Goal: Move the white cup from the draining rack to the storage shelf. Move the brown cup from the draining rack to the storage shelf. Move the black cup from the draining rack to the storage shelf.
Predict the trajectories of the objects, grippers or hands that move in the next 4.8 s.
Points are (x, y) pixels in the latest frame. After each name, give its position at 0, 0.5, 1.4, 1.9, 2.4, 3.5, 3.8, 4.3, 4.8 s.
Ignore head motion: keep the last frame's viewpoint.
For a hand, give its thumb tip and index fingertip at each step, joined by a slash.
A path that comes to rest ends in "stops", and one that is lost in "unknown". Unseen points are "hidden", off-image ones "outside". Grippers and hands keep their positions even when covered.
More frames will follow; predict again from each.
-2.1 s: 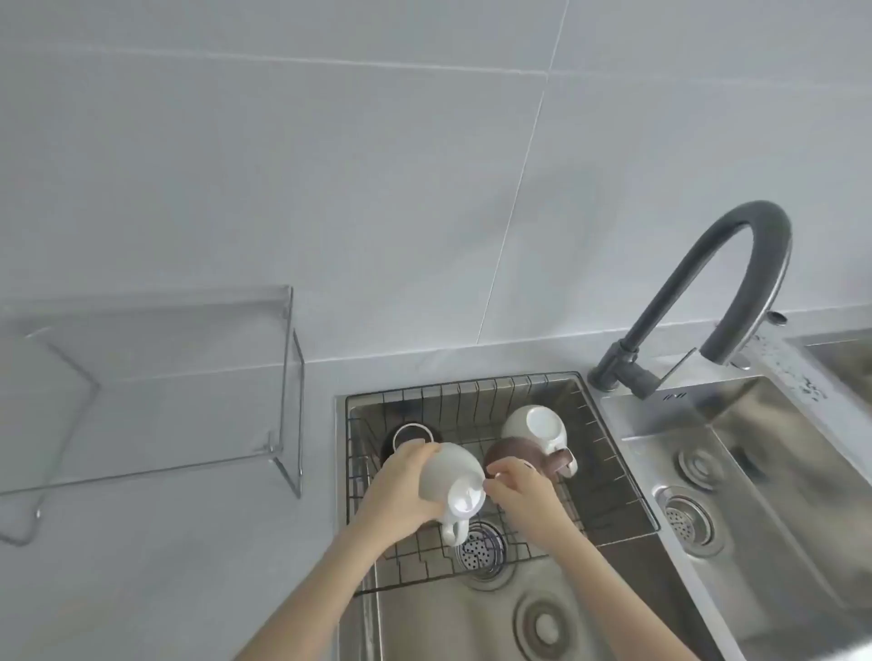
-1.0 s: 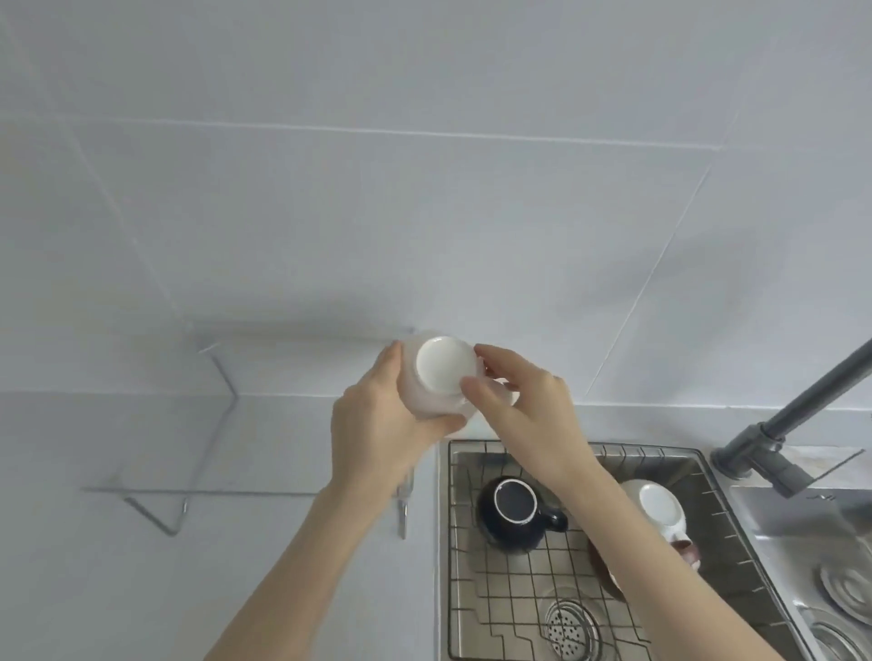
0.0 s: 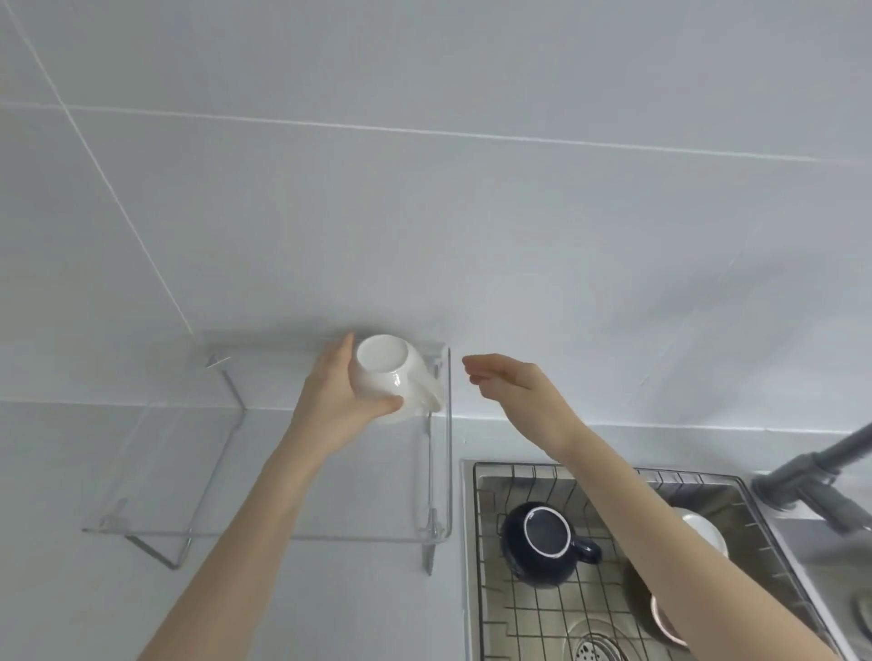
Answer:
brown cup: (651, 604) (688, 600) (630, 528) (382, 464) (368, 464) (367, 472) stops
black cup: (540, 544) (540, 544) (540, 544) (540, 544) (540, 544) (550, 538) (555, 539) (536, 472) (242, 364)
left hand: (401, 398)/(367, 333) (695, 648)/(659, 556) (675, 592)/(592, 486) (421, 524)/(351, 418) (394, 505)/(332, 426) (577, 578)/(525, 499) (583, 586)/(534, 508) (567, 529)/(510, 417) (237, 421)/(229, 307)
right hand: (488, 388)/(460, 364) (778, 617)/(753, 594) (707, 521)/(691, 515) (455, 432)/(437, 414) (435, 434)/(419, 437) (588, 558)/(576, 539) (594, 557)/(586, 541) (600, 501)/(596, 486) (282, 385)/(278, 374)

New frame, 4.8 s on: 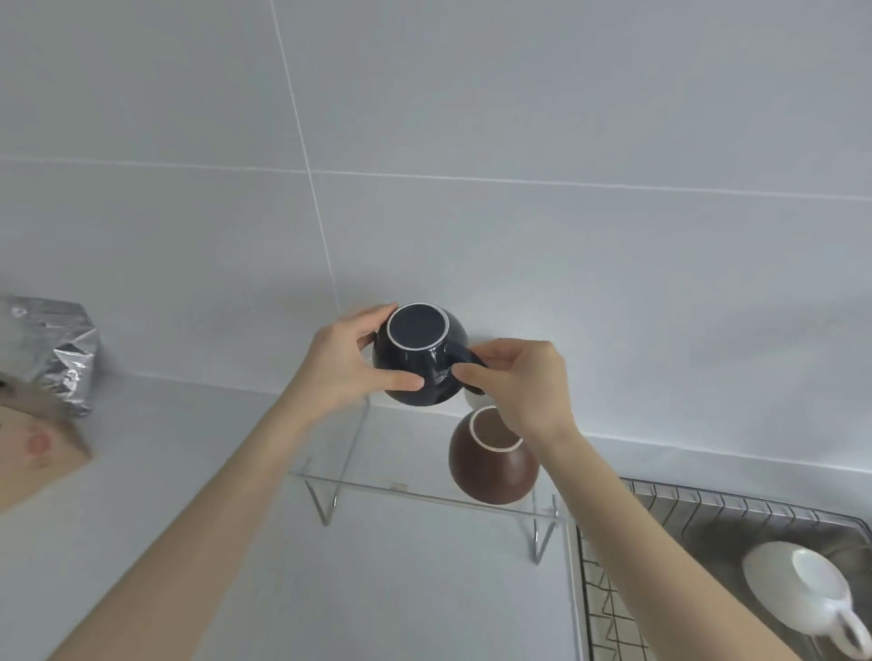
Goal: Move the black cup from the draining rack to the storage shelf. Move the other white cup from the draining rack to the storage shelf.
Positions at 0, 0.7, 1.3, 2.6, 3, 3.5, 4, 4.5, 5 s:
black cup: (421, 353) (369, 363) stops
white cup: (798, 586) (798, 586) (798, 586) (799, 584) (788, 505) (494, 393) (353, 425) (345, 430) (348, 431)
left hand: (425, 392)/(417, 311) (367, 385)/(375, 340) (451, 372)/(444, 323) (829, 625)/(785, 545) (847, 552)/(764, 456) (531, 437)/(478, 361) (360, 453)/(322, 405) (352, 452)/(311, 414) (355, 455)/(312, 418)
right hand: (458, 369)/(454, 361) (389, 373)/(386, 372) (451, 358)/(451, 328) (851, 617)/(846, 618) (850, 533)/(842, 529) (556, 408)/(549, 395) (397, 423)/(391, 412) (392, 422)/(380, 415) (391, 423)/(382, 415)

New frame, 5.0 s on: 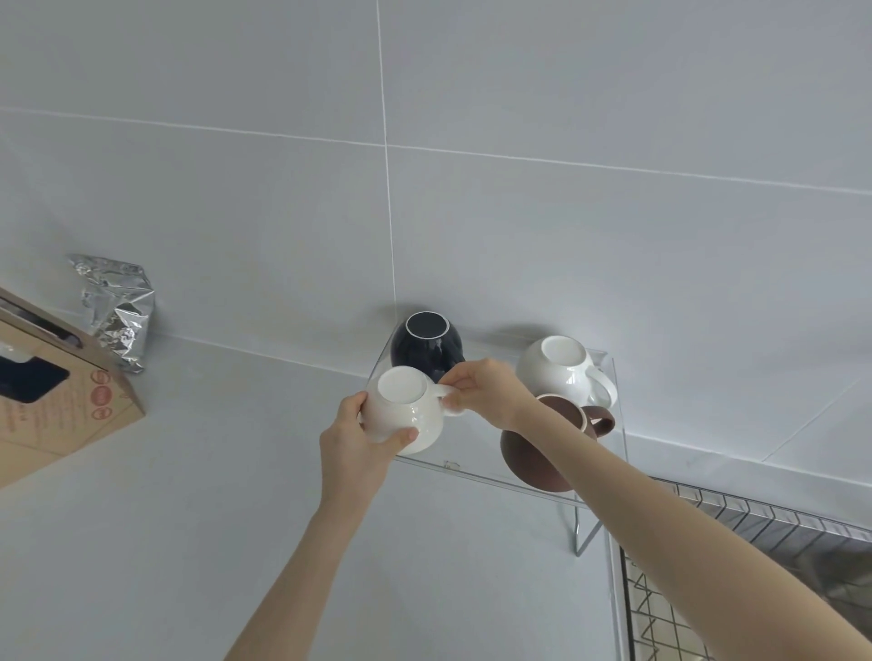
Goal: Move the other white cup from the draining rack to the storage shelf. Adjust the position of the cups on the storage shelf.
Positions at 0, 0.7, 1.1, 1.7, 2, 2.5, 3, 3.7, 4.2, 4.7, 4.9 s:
left hand: (415, 432)/(373, 393) (445, 412)/(392, 362) (535, 425)/(522, 403) (544, 464)/(534, 456) (531, 451)/(526, 460) (520, 443)/(538, 441) (527, 332)/(542, 342) (509, 339)/(514, 345) (403, 291)/(434, 314) (394, 307)/(424, 319) (390, 312)/(410, 322)
right hand: (451, 405)/(440, 396) (511, 376)/(495, 335) (648, 420)/(608, 395) (650, 475)/(616, 411) (662, 516)/(625, 434) (665, 507)/(627, 443) (632, 388)/(600, 373) (643, 355)/(618, 352) (482, 342)/(458, 349) (493, 324)/(459, 344) (492, 322)/(466, 340)

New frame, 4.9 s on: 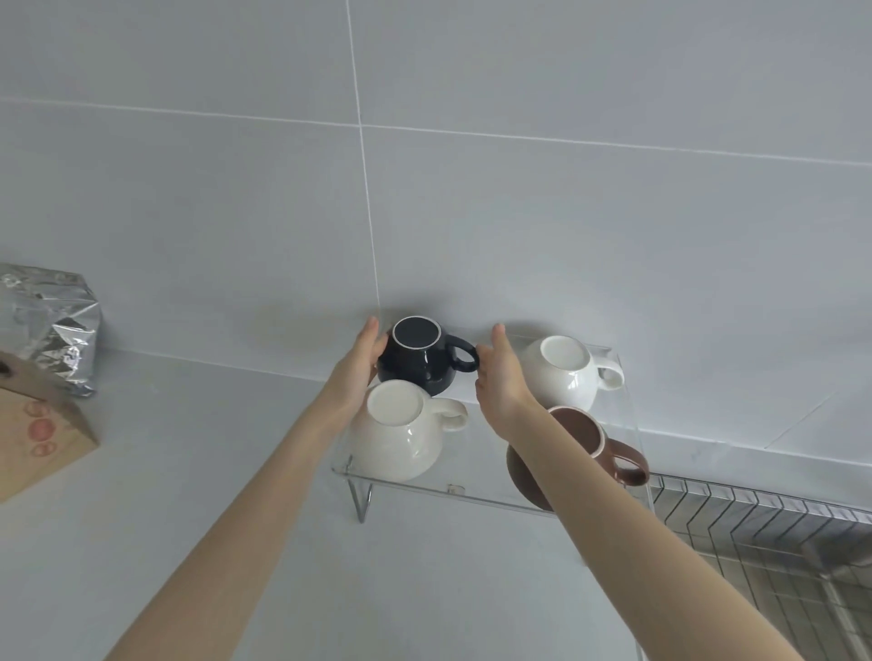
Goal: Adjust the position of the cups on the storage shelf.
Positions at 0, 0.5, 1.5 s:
left hand: (375, 319)/(398, 327) (346, 359)/(370, 366) (349, 391)/(364, 441)
right hand: (490, 324)/(460, 344) (493, 375)/(471, 376) (478, 425)/(439, 424)

